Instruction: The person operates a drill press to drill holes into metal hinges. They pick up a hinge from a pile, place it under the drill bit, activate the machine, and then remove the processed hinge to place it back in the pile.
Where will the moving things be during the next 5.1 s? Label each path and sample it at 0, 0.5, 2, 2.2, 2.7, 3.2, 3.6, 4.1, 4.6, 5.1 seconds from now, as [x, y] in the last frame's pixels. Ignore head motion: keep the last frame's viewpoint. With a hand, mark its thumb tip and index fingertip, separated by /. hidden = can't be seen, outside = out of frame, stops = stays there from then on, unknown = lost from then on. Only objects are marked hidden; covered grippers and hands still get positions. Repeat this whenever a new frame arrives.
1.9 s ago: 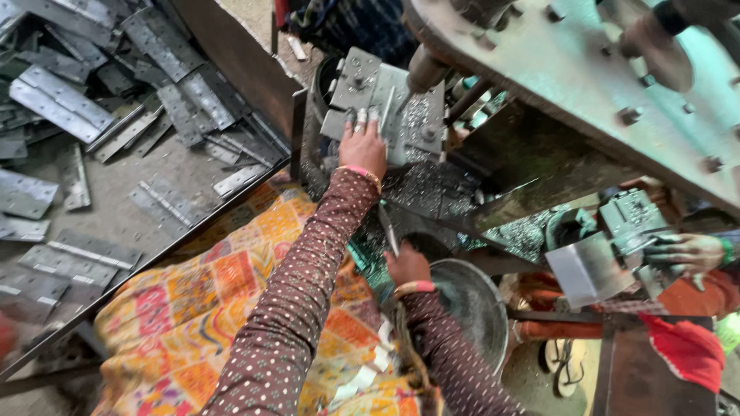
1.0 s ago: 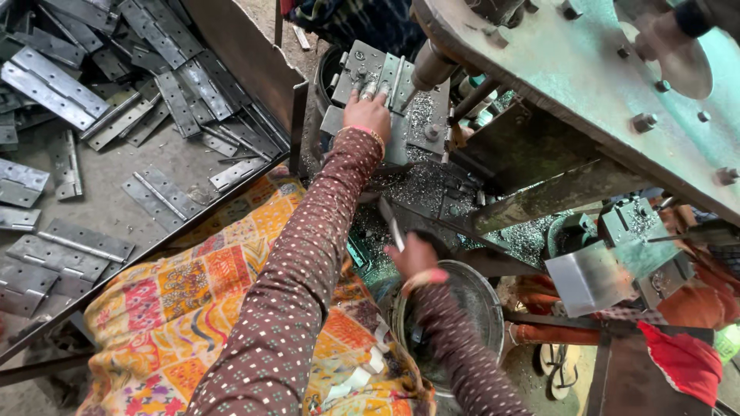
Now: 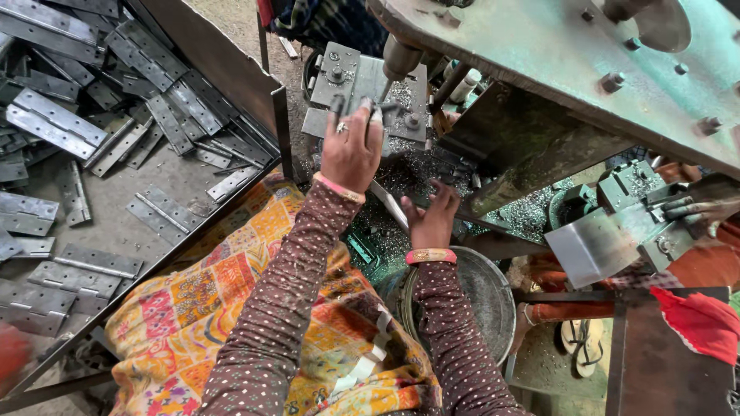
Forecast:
drill press feed lever: [392, 206] [394, 204] [384, 223] [390, 204] [386, 214] [379, 209] [386, 209] [395, 209] [391, 210] [384, 220]
steel butt hinge: [370, 113] [367, 123] [375, 94] [373, 82] [378, 72] stops
steel butt hinge: hidden hidden hidden hidden hidden hidden outside [178, 160] [365, 131] [371, 112]
left hand: [382, 124]/[371, 124] [366, 148]/[356, 128] [368, 131]/[367, 124] [363, 128]/[362, 124] [343, 143]/[337, 135] [0, 258]/outside outside [197, 185]/[153, 160] [367, 164]/[363, 147] [369, 142]/[365, 134]
right hand: [403, 199]/[434, 179] [390, 211]/[408, 197] [380, 244]/[397, 244] [386, 227]/[409, 225] [380, 243]/[403, 243] [377, 230]/[398, 235] [382, 230]/[401, 233] [389, 228]/[406, 223] [381, 232]/[405, 228] [381, 245]/[399, 245]

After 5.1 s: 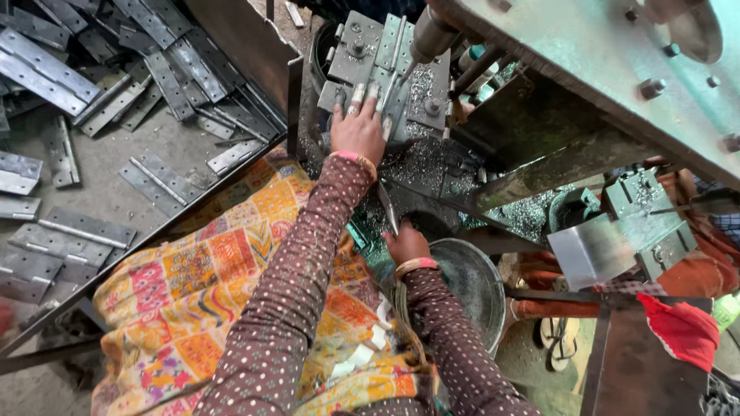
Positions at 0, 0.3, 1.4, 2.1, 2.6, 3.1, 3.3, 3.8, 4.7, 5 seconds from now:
drill press feed lever: [388, 210] [399, 202] [398, 195] [388, 220] [387, 212] [404, 187] [411, 195] [402, 193] [390, 210] [396, 193]
steel butt hinge: [386, 98] [389, 103] [391, 81] [392, 84] [392, 61] [384, 116] [391, 131] [381, 94] [384, 107] [381, 103]
left hand: [382, 129]/[378, 120] [380, 126]/[378, 113] [383, 119]/[381, 118] [382, 127]/[381, 123] [382, 94]/[380, 100] [384, 154]/[382, 138] [393, 158]/[389, 147] [384, 95]/[373, 94] [384, 131]/[380, 121] [382, 134]/[376, 124]
right hand: [383, 236]/[401, 236] [396, 226]/[417, 225] [390, 221]/[411, 221] [383, 238]/[401, 238] [382, 230]/[397, 229] [417, 180]/[440, 173] [429, 177]/[460, 168] [427, 185]/[452, 175] [383, 233]/[404, 226] [392, 221]/[412, 211]

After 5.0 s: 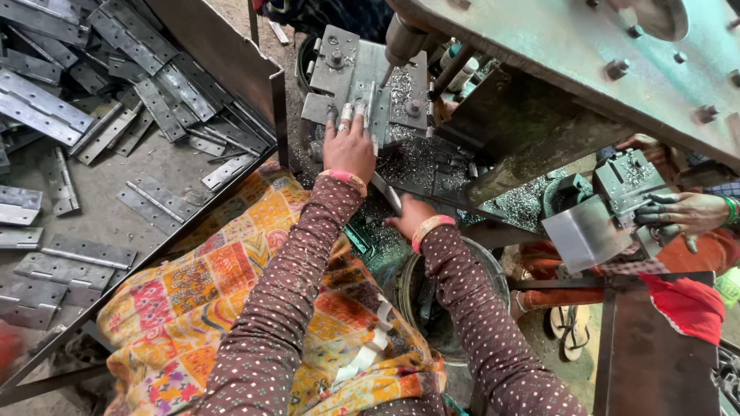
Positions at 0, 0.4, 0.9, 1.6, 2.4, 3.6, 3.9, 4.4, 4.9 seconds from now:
drill press feed lever: [390, 196] [383, 213] [381, 219] [385, 203] [385, 218] [399, 210] [404, 207] [397, 202] [403, 199]
steel butt hinge: [369, 110] [369, 107] [374, 114] [371, 94] [379, 65] [388, 62] stops
steel butt hinge: [17, 206] [17, 206] [17, 206] [17, 206] [17, 206] outside [181, 148] [360, 107] [386, 112]
left hand: [369, 139]/[362, 130] [361, 143]/[361, 131] [366, 142]/[362, 134] [368, 135]/[361, 122] [373, 109]/[367, 113] [41, 223]/[42, 228] [221, 155]/[206, 142] [366, 123]/[356, 114] [386, 143]/[380, 134]
right hand: [388, 224]/[406, 213] [380, 234]/[396, 221] [380, 243]/[396, 230] [384, 232]/[403, 224] [383, 238]/[401, 231] [394, 232]/[411, 222] [400, 229]/[420, 223] [394, 228]/[417, 224] [398, 223]/[421, 221]

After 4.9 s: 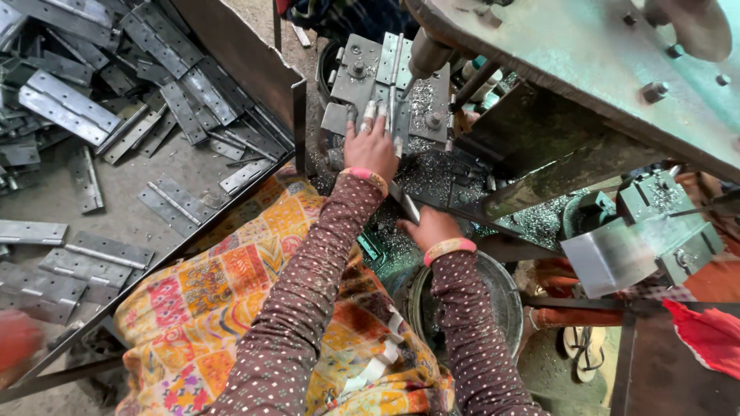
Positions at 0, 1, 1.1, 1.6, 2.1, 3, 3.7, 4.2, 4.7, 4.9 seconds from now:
drill press feed lever: [406, 203] [406, 207] [407, 201] [404, 203] [405, 206] [397, 220] [410, 217] [412, 213] [394, 221] [407, 210]
steel butt hinge: [387, 116] [391, 113] [388, 109] [385, 102] [388, 101] [393, 70] [407, 142] [387, 125] [387, 113] [391, 112]
left hand: [389, 146]/[384, 138] [388, 144]/[387, 133] [383, 137]/[380, 131] [381, 136]/[378, 129] [383, 135]/[383, 131] [385, 112]/[379, 111] [399, 151]/[395, 147] [378, 154]/[371, 129] [382, 147]/[377, 138] [383, 144]/[378, 137]
right hand: [400, 227]/[424, 226] [401, 231]/[422, 227] [405, 228]/[426, 227] [399, 227]/[421, 221] [399, 231]/[423, 226] [389, 244]/[403, 240] [431, 197]/[457, 185] [427, 200]/[447, 189] [391, 247]/[410, 230] [401, 236]/[421, 230]

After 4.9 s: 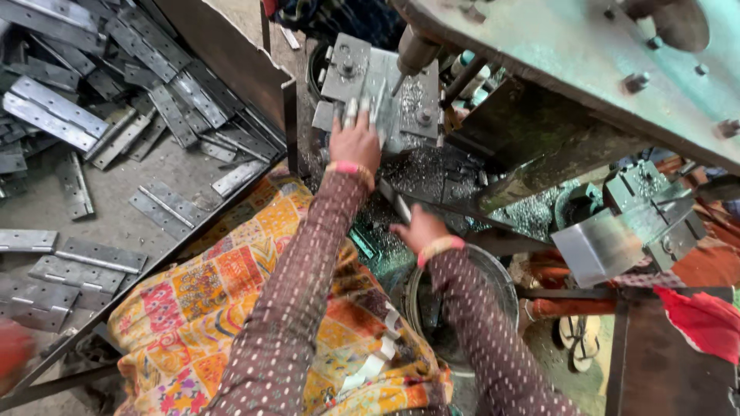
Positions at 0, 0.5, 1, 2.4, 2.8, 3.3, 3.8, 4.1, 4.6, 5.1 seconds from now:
drill press feed lever: [398, 205] [391, 205] [391, 205] [383, 214] [393, 215] stops
steel butt hinge: [377, 106] [372, 98] [377, 83] [376, 68] stops
steel butt hinge: [75, 186] [75, 186] [75, 186] [48, 210] [120, 220] [338, 90] [360, 126] [372, 112] [377, 131] [370, 137]
left hand: [371, 138]/[365, 132] [370, 133]/[363, 128] [370, 125]/[367, 123] [49, 224]/[13, 207] [91, 223]/[86, 223] [328, 123]/[327, 101] [338, 153]/[340, 126] [344, 152]/[351, 125] [364, 159]/[362, 135] [353, 149]/[338, 129]
right hand: [393, 231]/[413, 224] [386, 234]/[405, 227] [383, 234]/[407, 226] [378, 236]/[396, 232] [387, 237]/[402, 230] [388, 235]/[410, 231] stops

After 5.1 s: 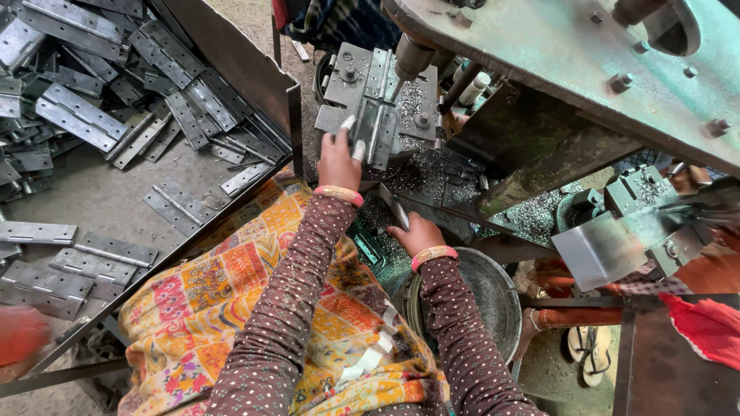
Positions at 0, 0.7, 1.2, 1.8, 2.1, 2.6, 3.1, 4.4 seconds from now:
drill press feed lever: [395, 208] [400, 205] [399, 204] [392, 222] [396, 209] [393, 223] [391, 223] [398, 212]
steel butt hinge: [375, 133] [381, 130] [381, 118] [380, 113] [380, 118] [383, 118] [382, 100] [389, 97]
left hand: [359, 147]/[346, 128] [383, 161]/[378, 149] [378, 131]/[377, 126] [381, 123]/[380, 120] [379, 138]/[377, 129] [384, 145]/[378, 139] [375, 125]/[376, 121] [381, 140]/[381, 138]
right hand: [389, 229]/[409, 227] [391, 223]/[415, 220] [392, 231]/[417, 225] [387, 241]/[404, 237] [390, 232]/[411, 228] [384, 251]/[402, 248] [385, 244]/[403, 243] [394, 240]/[417, 234]

